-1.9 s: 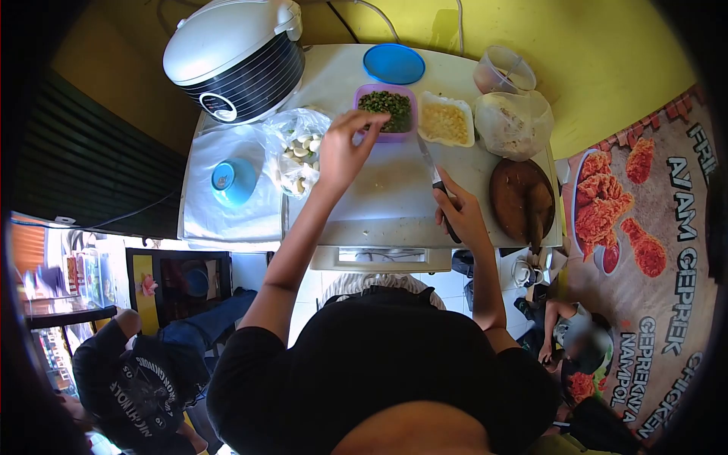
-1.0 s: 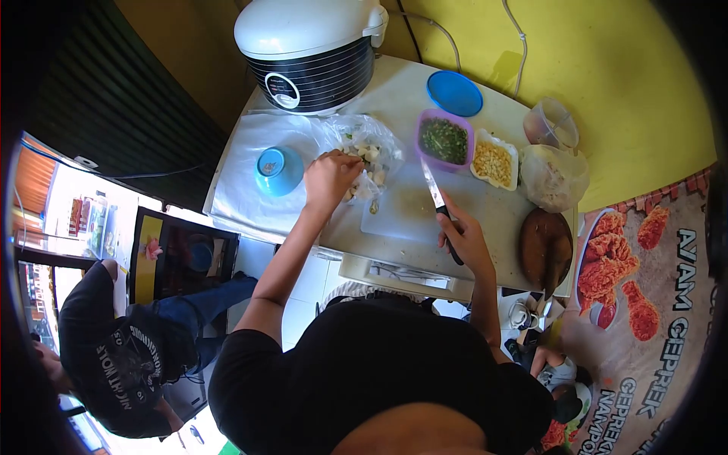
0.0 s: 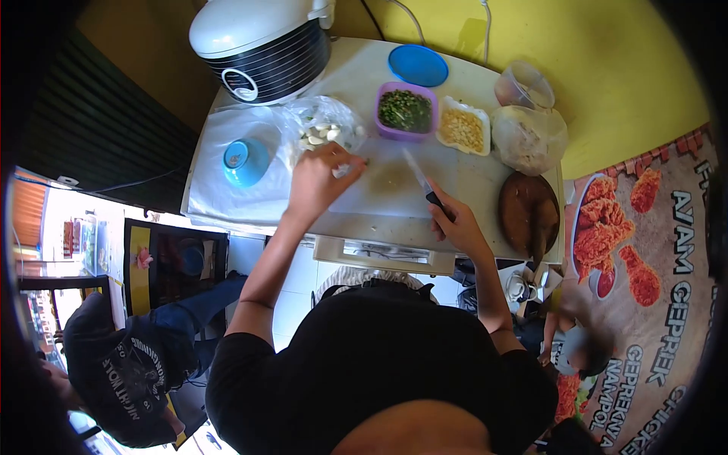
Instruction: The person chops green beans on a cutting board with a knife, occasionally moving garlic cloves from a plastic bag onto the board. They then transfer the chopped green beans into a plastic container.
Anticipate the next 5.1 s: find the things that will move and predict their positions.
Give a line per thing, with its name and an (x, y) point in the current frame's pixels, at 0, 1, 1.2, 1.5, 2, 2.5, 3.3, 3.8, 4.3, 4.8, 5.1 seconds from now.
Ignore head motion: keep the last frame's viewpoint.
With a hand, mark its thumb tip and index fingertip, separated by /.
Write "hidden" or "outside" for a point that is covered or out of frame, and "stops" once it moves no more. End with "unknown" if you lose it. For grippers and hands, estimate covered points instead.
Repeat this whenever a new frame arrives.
black-handled knife: (429, 191) (418, 206) (414, 203) (413, 201) (410, 204) (407, 203) (407, 204) (406, 201) (408, 192) (410, 192) (414, 202)
short green bean piece: (366, 162) (391, 180) (390, 181) (392, 183) (392, 184) (392, 182) hidden hidden hidden hidden hidden
short green bean piece: hidden hidden hidden hidden hidden hidden hidden hidden hidden (303, 175) (341, 168)
left hand: (359, 168)/(358, 163) (386, 187)/(386, 181) (386, 187)/(385, 181) (386, 188)/(384, 182) (385, 188)/(383, 181) (385, 187)/(382, 181) (321, 159)/(319, 143) (295, 170)/(292, 167) (298, 183)/(293, 172) (299, 179)/(294, 173) (338, 175)/(331, 167)
right hand: (430, 210)/(428, 181) (427, 228)/(420, 201) (422, 227)/(416, 200) (419, 222)/(415, 193) (416, 229)/(410, 198) (413, 228)/(407, 199) (410, 224)/(407, 197) (411, 217)/(407, 189) (413, 207)/(407, 179) (414, 208)/(408, 182) (419, 216)/(414, 190)

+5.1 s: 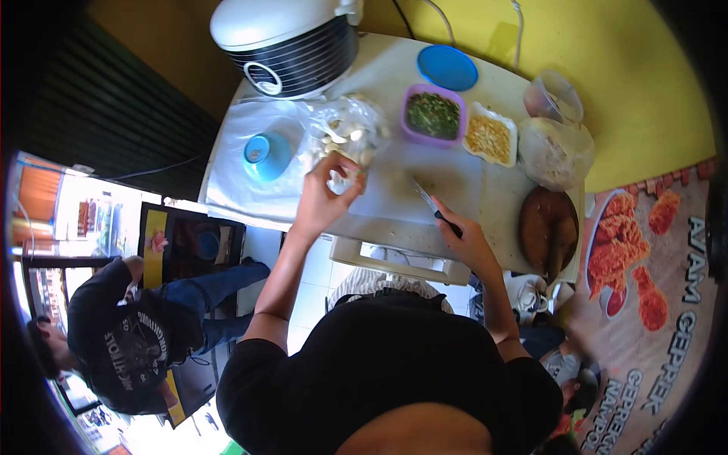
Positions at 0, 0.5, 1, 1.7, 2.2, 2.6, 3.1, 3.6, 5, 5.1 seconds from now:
black-handled knife: (435, 209) (447, 210) (438, 212) (437, 212) (437, 209) (431, 205) (442, 217) (436, 214) (425, 213) (419, 214)
clear plastic bag of garlic cloves: (341, 134) (341, 134) (341, 134) (341, 134) (341, 134) (341, 134) (341, 134) (341, 134) (342, 150) (340, 150)
short green bean piece: (364, 171) (421, 190) (422, 191) (422, 191) (419, 190) (416, 188) (416, 189) (414, 188) hidden hidden
left hand: (360, 178)/(354, 169) (416, 198)/(412, 190) (415, 196)/(410, 193) (416, 196)/(408, 196) (413, 195)/(407, 192) (411, 196)/(407, 190) (410, 194)/(405, 191) (409, 194)/(406, 189) (359, 211)/(358, 205) (355, 211)/(355, 205)
right hand: (439, 224)/(436, 197) (448, 229)/(450, 201) (441, 238)/(441, 207) (441, 234)/(439, 204) (444, 235)/(439, 204) (436, 232)/(431, 200) (445, 239)/(444, 209) (442, 237)/(437, 207) (427, 232)/(427, 204) (422, 233)/(421, 203)

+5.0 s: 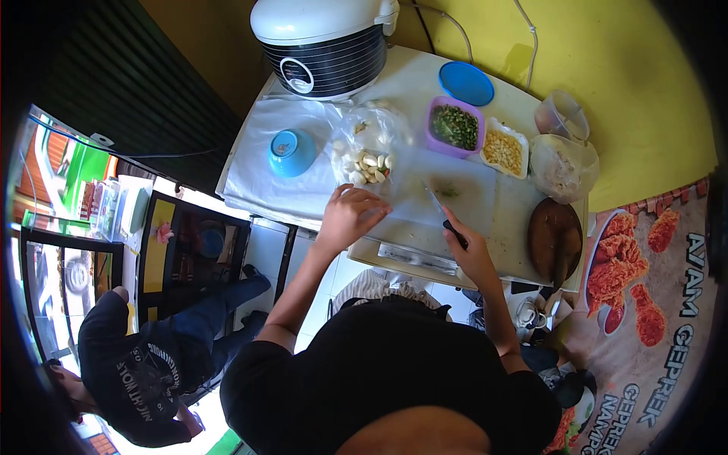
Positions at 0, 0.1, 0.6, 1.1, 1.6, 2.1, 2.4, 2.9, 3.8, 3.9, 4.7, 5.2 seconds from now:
black-handled knife: (444, 217) (438, 217) (434, 213) (433, 203) (437, 203) (449, 216) (457, 216) (455, 221) (456, 220) (455, 221) stops
short green bean piece: hidden hidden hidden (360, 177) (361, 176) (393, 183) (433, 199) (440, 195) (438, 194) (438, 195) stops
left hand: (382, 211)/(381, 205) (378, 211)/(378, 205) (348, 183)/(343, 178) (345, 168)/(345, 159) (353, 179)/(351, 172) (387, 192)/(387, 183) (429, 209)/(425, 203) (433, 200)/(428, 193) (432, 201)/(429, 194) stops
right hand: (444, 235)/(445, 208) (440, 235)/(440, 207) (436, 232)/(435, 206) (436, 219)/(434, 192) (439, 218)/(436, 191) (451, 231)/(449, 205) (458, 235)/(459, 208) (455, 240)/(459, 212) (458, 239)/(459, 209) (456, 240)/(457, 211) (452, 237)/(453, 208) (451, 242)/(451, 214)

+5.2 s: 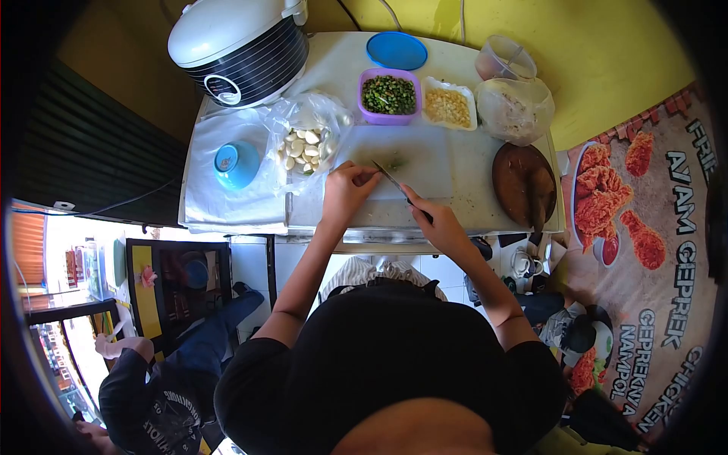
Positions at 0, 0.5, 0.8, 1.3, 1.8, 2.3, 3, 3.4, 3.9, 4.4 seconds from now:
black-handled knife: (404, 191) (403, 190) (402, 191) (411, 183) (400, 183) (387, 188) (409, 188) (407, 191) (403, 193) (413, 183)
green bean piece: hidden hidden hidden hidden hidden (312, 173) (374, 179) (382, 178) stops
left hand: (377, 178)/(374, 170) (377, 177)/(373, 171) (377, 177)/(374, 172) (365, 161)/(367, 149) (307, 181)/(303, 172) (308, 179)/(304, 176) (364, 186)/(360, 178) (373, 182)/(367, 178) (372, 183)/(374, 177) (370, 181)/(368, 174)
right hand: (412, 212)/(404, 183) (413, 213)/(401, 184) (410, 215)/(398, 185) (417, 202)/(412, 173) (408, 200)/(399, 173) (399, 202)/(385, 178) (417, 204)/(410, 179) (415, 212)/(407, 183) (410, 217)/(402, 190) (415, 204)/(411, 174)

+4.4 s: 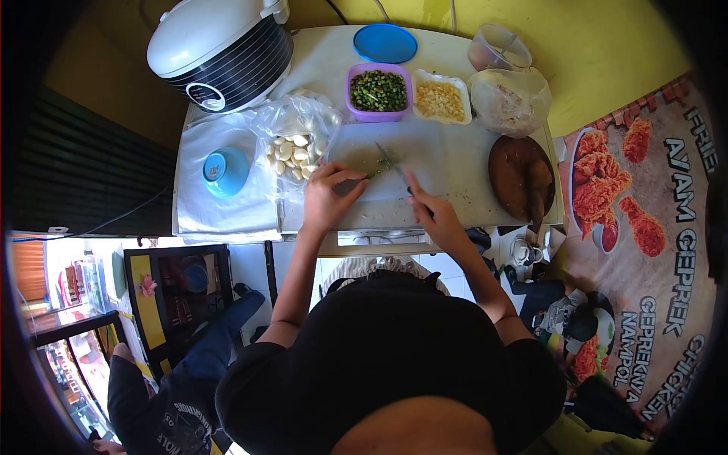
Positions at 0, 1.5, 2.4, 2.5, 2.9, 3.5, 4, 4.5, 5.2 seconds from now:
black-handled knife: (406, 182) (552, 83) (407, 187) (408, 187) (403, 185) (401, 184) (402, 182) (412, 188) (400, 185)
right hand: (409, 204)/(404, 173) (538, 92)/(536, 92) (413, 203)/(403, 176) (413, 203)/(403, 176) (413, 205)/(402, 176) (417, 206)/(391, 181) (412, 205)/(398, 176) (420, 206)/(409, 179) (409, 206)/(395, 178)

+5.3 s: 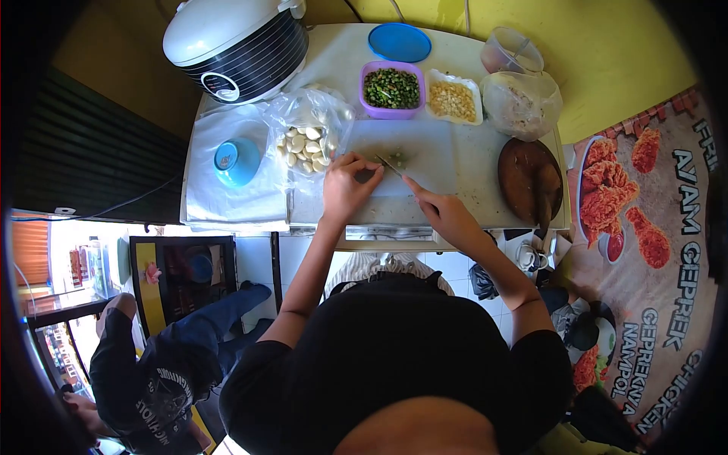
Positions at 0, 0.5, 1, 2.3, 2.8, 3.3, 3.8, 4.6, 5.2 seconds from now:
black-handled knife: (409, 182) (407, 184) (408, 187) (403, 188) (438, 174) (421, 179) (405, 189) (415, 187) (408, 182)
short green bean piece: hidden hidden hidden hidden hidden hidden (335, 151) (385, 165) (387, 164)
left hand: (380, 171)/(374, 168) (379, 169)/(374, 167) (376, 171)/(373, 163) (373, 171)/(370, 165) (382, 166)/(384, 157) (340, 167)/(334, 157) (332, 161)/(328, 156) (381, 170)/(372, 170) (383, 169)/(376, 168)
right hand: (418, 203)/(405, 175) (415, 205)/(402, 177) (415, 206)/(405, 176) (413, 211)/(400, 181) (438, 192)/(436, 165) (424, 194)/(419, 166) (412, 203)/(402, 175) (419, 200)/(412, 171) (416, 205)/(406, 177)

